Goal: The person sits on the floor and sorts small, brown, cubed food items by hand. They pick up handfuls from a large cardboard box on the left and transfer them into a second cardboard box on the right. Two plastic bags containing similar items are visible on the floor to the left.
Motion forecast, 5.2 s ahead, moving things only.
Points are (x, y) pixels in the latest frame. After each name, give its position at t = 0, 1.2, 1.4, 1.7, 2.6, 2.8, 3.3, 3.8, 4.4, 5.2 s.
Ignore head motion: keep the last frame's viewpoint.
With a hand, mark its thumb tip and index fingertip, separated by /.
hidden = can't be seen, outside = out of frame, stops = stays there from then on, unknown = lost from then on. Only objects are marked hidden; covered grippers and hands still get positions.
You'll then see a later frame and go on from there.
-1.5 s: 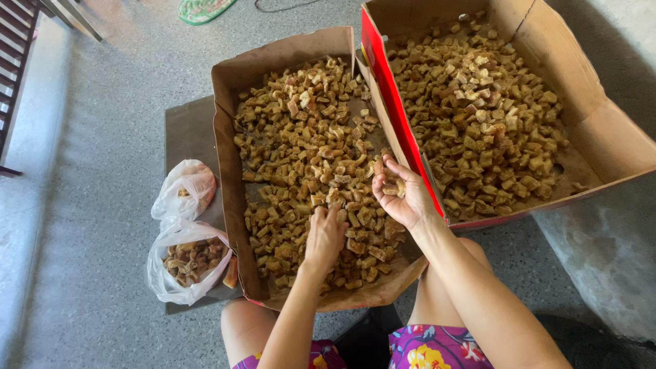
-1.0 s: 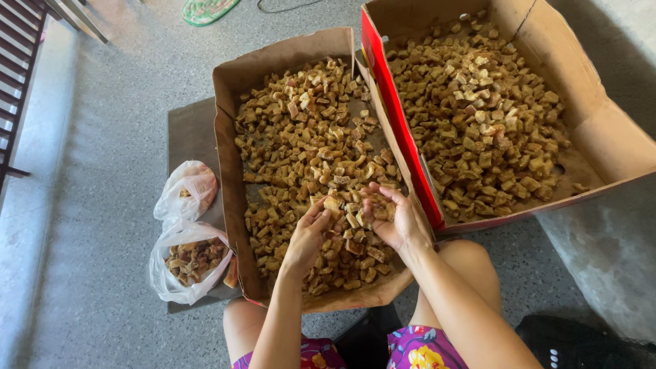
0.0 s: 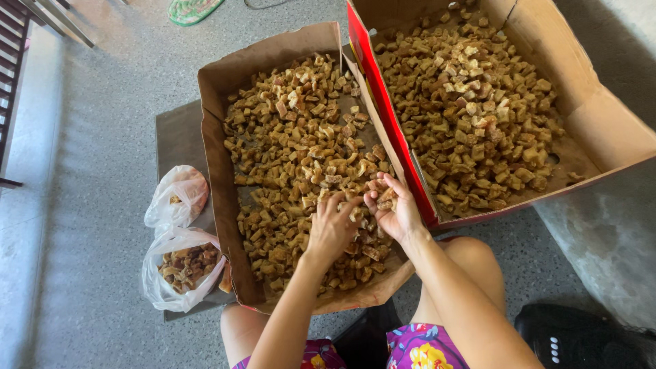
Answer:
handful of brown food cubes: (382, 195) (367, 202) (369, 203) (373, 199) (372, 200) (368, 200) (363, 200) (365, 203) (469, 106) hidden
left hand: (357, 221)/(357, 198) (335, 182)/(343, 177) (326, 196)/(320, 176) (326, 216)/(318, 198) (357, 182)/(356, 171) (341, 185)/(340, 165) (328, 185)/(332, 171) (324, 200)/(321, 189) (348, 229)/(324, 199) (353, 241)/(332, 212)
right hand: (388, 176)/(380, 177) (379, 177)/(359, 183) (369, 189)/(362, 178) (378, 181)/(363, 187) (382, 183)/(358, 183) (383, 181)/(358, 180) (384, 179)/(356, 182) (381, 177)/(358, 181) (497, 72)/(467, 79) (370, 198)/(367, 200)

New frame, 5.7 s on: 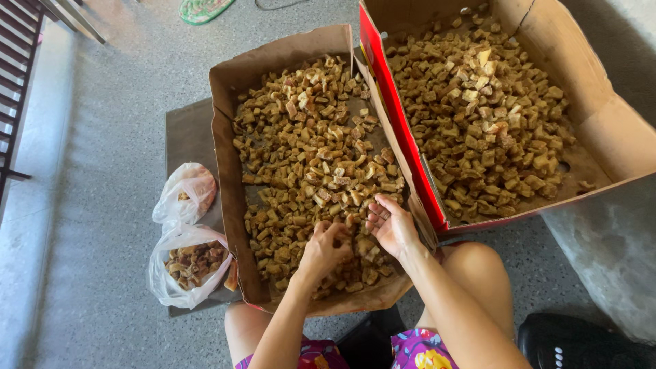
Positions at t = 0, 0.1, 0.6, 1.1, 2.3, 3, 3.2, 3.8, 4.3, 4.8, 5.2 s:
handful of brown food cubes: hidden hidden (369, 214) (373, 217) (380, 207) (366, 217) (365, 212) (367, 216) (366, 211) (460, 144) (397, 187)
left hand: (350, 245)/(346, 226) (338, 235)/(342, 223) (358, 190)/(358, 184) (372, 184)/(381, 177) (323, 226)/(317, 210) (348, 201)/(340, 213) (324, 198)/(334, 198) (358, 201)/(355, 180) (330, 209)/(325, 193) (364, 260)/(340, 224) (358, 218)/(349, 198)
right hand: (381, 197)/(378, 198) (382, 197)/(378, 198) (391, 186)/(363, 190) (389, 187)/(358, 195) (401, 185)/(379, 187) (377, 190)/(353, 195) (379, 189)/(356, 189) (379, 192)/(358, 196) (381, 188)/(362, 192) (471, 117)/(457, 124) (411, 162)/(388, 166)

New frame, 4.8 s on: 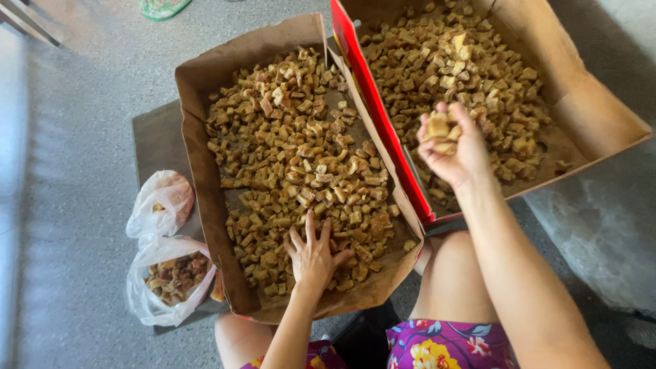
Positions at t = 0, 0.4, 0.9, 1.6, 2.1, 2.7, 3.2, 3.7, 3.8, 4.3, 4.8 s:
handful of brown food cubes: (442, 131) (381, 178) (359, 201) (354, 210) (355, 210) (454, 105) hidden hidden hidden hidden hidden
left hand: (352, 253)/(325, 219) (343, 212)/(333, 192) (332, 205)/(337, 194) (330, 210)/(335, 202) (338, 225)/(333, 200) (341, 281)/(322, 238) (324, 268)/(314, 235) (312, 221)/(306, 207) (333, 208)/(330, 197) (319, 226)/(307, 207) (306, 238)/(304, 225)
right hand: (452, 103)/(438, 111) (393, 152)/(371, 157) (376, 178)/(354, 182) (366, 183)/(346, 189) (367, 182)/(344, 187) (462, 78)/(458, 81) (469, 76)/(468, 86) (355, 189)/(344, 193) (362, 186)/(341, 193) (365, 188)/(347, 193) (368, 192)/(344, 200)

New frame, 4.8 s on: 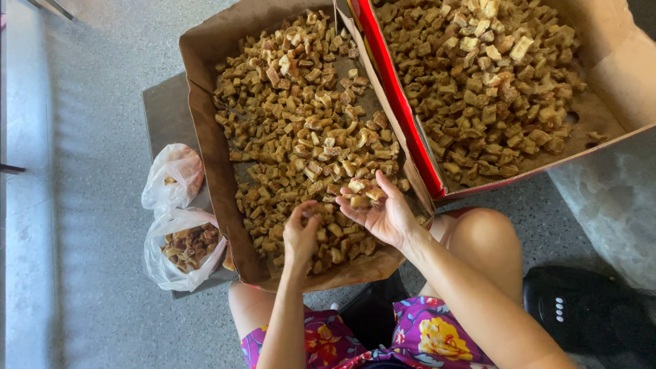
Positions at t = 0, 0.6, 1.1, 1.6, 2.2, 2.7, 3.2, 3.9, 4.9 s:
left hand: (315, 220)/(314, 207) (352, 189)/(360, 182) (337, 192)/(335, 174) (327, 213)/(329, 210) (318, 211)/(336, 221) (334, 218)/(327, 209) (329, 222)/(328, 209) (190, 239)/(175, 231) (359, 253)/(352, 229)
right hand: (380, 172)/(354, 182) (377, 172)/(355, 195) (379, 170)/(348, 185) (382, 170)/(348, 185) (383, 168)/(345, 186) (386, 168)/(347, 178) (385, 169)/(346, 183) (390, 165)/(352, 178) (394, 159)/(358, 171)

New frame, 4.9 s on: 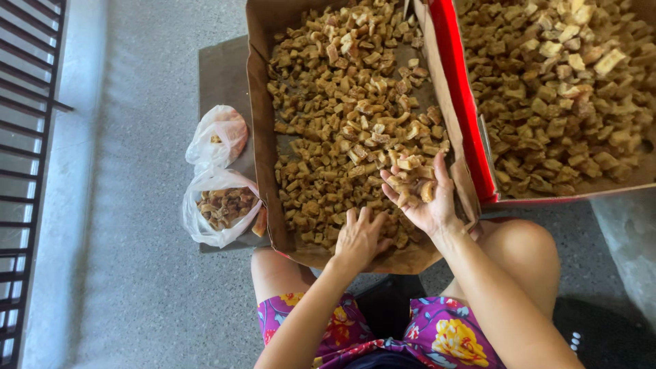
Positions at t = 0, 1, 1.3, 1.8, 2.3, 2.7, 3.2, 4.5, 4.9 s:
handful of brown food cubes: (413, 178) (408, 187) (413, 181) (576, 108) hidden hidden hidden hidden hidden
left hand: (385, 242)/(382, 217) (384, 176)/(389, 158) (341, 186)/(340, 173) (300, 196)/(297, 186) (338, 209)/(313, 190) (341, 207)/(326, 192) (371, 192)/(369, 177) (351, 204)/(344, 189) (369, 200)/(373, 191)
right hand: (443, 154)/(404, 159) (436, 158)/(394, 163) (440, 152)/(409, 158) (617, 69)/(645, 61) (409, 167)/(407, 165) (393, 171)/(393, 172) (407, 163)/(382, 172) (417, 171)/(408, 155) (426, 160)/(411, 149)

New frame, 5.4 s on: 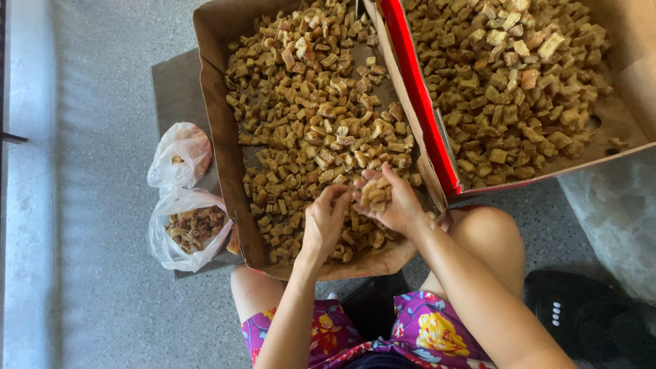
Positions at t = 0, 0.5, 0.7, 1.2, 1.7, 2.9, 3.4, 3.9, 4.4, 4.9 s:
left hand: (344, 195)/(346, 190) (352, 177)/(323, 141) (332, 190)/(321, 180) (309, 198)/(311, 190) (362, 204)/(369, 187) (324, 202)/(314, 175) (332, 222)/(319, 201) (334, 212)/(327, 203) (304, 181)/(322, 196) (345, 187)/(344, 176)
right hand: (386, 165)/(365, 174) (385, 161)/(372, 167) (391, 157)/(376, 165) (393, 169)/(373, 172) (396, 168)/(367, 166) (396, 165)/(370, 166) (381, 174)/(372, 170) (393, 168)/(371, 168) (396, 168)/(366, 168) (399, 169)/(365, 168)

